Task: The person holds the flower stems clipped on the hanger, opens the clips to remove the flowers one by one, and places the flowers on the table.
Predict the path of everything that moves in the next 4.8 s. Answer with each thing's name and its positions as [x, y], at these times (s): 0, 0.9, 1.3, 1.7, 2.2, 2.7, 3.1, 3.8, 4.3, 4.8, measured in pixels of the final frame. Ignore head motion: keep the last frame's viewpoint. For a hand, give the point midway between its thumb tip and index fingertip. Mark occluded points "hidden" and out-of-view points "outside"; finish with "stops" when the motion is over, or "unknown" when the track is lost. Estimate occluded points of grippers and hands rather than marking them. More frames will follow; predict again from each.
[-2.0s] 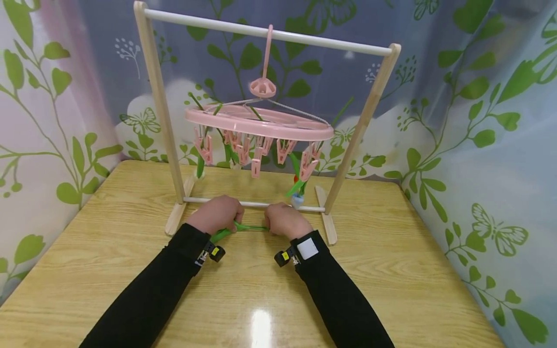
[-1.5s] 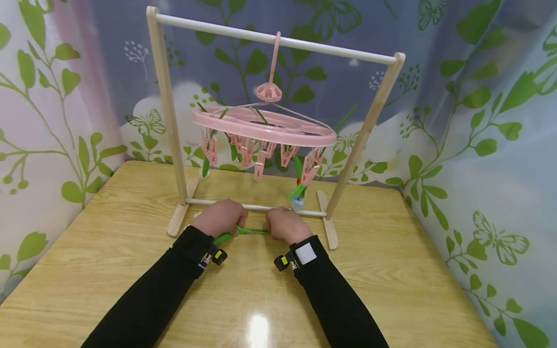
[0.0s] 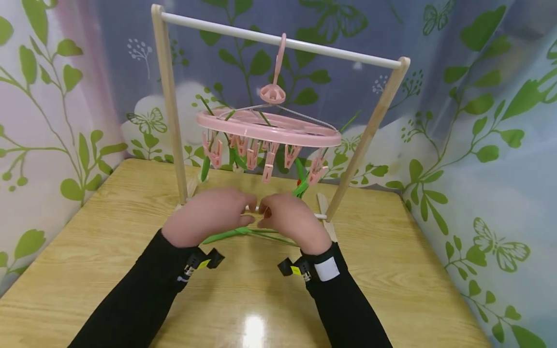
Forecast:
left hand: [254, 218] [257, 137] [253, 139] [264, 151] [257, 144] [268, 151] [262, 150] [259, 146] [269, 153] [256, 145]
right hand: [260, 219] [294, 154] [285, 153] [283, 148] [296, 147] [288, 149] [293, 149] [296, 148] [293, 151] [303, 147]

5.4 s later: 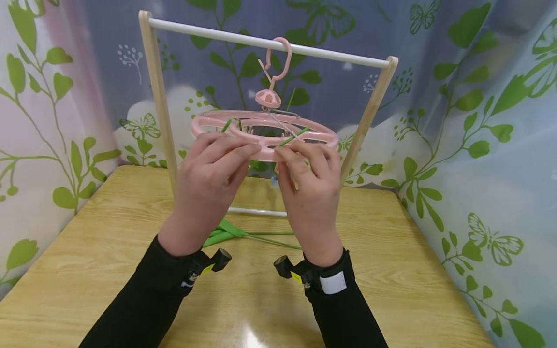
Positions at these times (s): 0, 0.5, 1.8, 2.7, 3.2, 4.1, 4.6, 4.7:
white tulip with green stem: hidden [261, 207] [261, 207] [261, 207] [261, 207] [258, 206] [250, 203] [249, 202]
left hand: [255, 152] [246, 148] [258, 154] [255, 154] [243, 150] [265, 204] [250, 203] [247, 204]

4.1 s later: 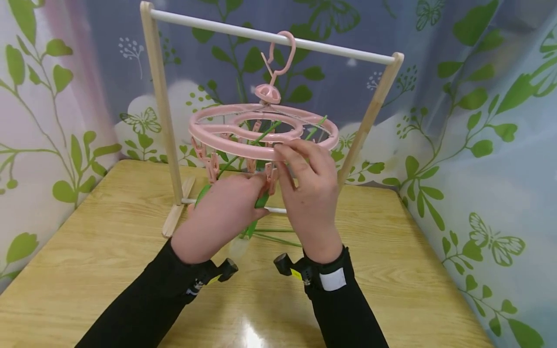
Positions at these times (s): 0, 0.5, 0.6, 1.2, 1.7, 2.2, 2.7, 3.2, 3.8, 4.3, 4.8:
pink round clip hanger: [265, 130] [269, 130] [268, 130] [268, 130] [275, 131] [275, 130] [274, 130] [277, 131] stops
white tulip with green stem: [260, 203] [252, 200] [252, 199] [238, 188] [240, 194] [238, 198] [234, 202] [237, 201] [242, 197] [249, 195] [248, 196]
left hand: [267, 201] [252, 200] [249, 201] [241, 190] [242, 194] [237, 197] [232, 202] [239, 204] [245, 196] [252, 196] [250, 197]
right hand: [277, 152] [277, 153] [276, 153] [275, 155] [288, 180] [271, 177] [288, 162] [290, 164] [276, 183] [278, 183] [282, 178]

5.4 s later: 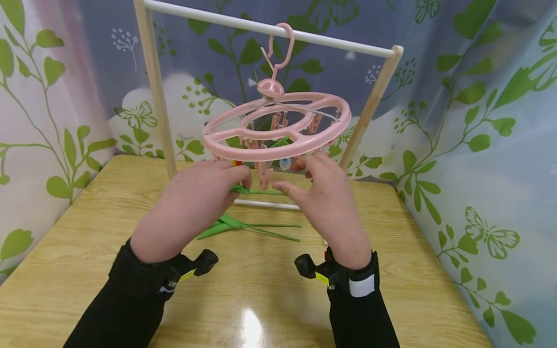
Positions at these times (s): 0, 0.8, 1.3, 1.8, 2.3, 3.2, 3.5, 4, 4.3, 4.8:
right hand: [282, 180] [282, 189] [280, 189] [280, 191] [281, 192] [279, 195] stops

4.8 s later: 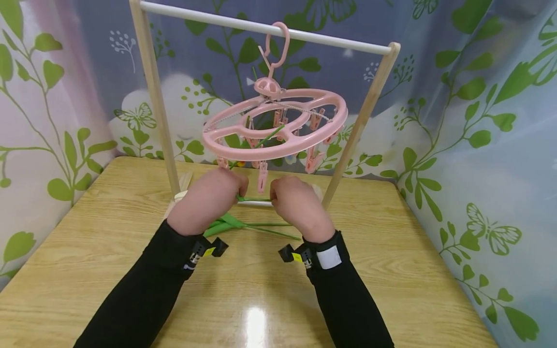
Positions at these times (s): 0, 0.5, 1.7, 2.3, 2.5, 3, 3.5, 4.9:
white tulip with green stem: [241, 199] [243, 202] [244, 206] [244, 209] [244, 209] [244, 213] [245, 216] [245, 224]
left hand: [240, 191] [243, 192] [239, 196] [236, 203] [240, 202] [240, 205] [239, 206] [242, 217]
right hand: [276, 198] [277, 200] [276, 203] [274, 206] [275, 207] [275, 209] [275, 211] [270, 219]

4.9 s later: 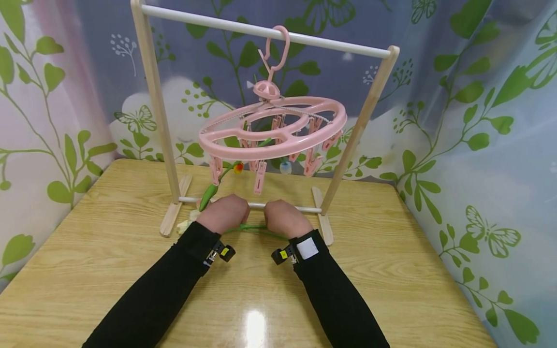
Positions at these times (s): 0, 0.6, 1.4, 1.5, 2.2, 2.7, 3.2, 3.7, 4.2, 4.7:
white tulip with green stem: [245, 226] [244, 230] [245, 232] [245, 232] [246, 232] [246, 233] [249, 236] [238, 241] stops
left hand: [241, 219] [239, 224] [239, 223] [240, 223] [242, 225] [242, 226] [244, 227] [263, 226] [277, 214] [255, 161]
right hand: [270, 221] [269, 222] [268, 222] [268, 222] [268, 222] [270, 223] [274, 223] [270, 210] [265, 201] [271, 182]

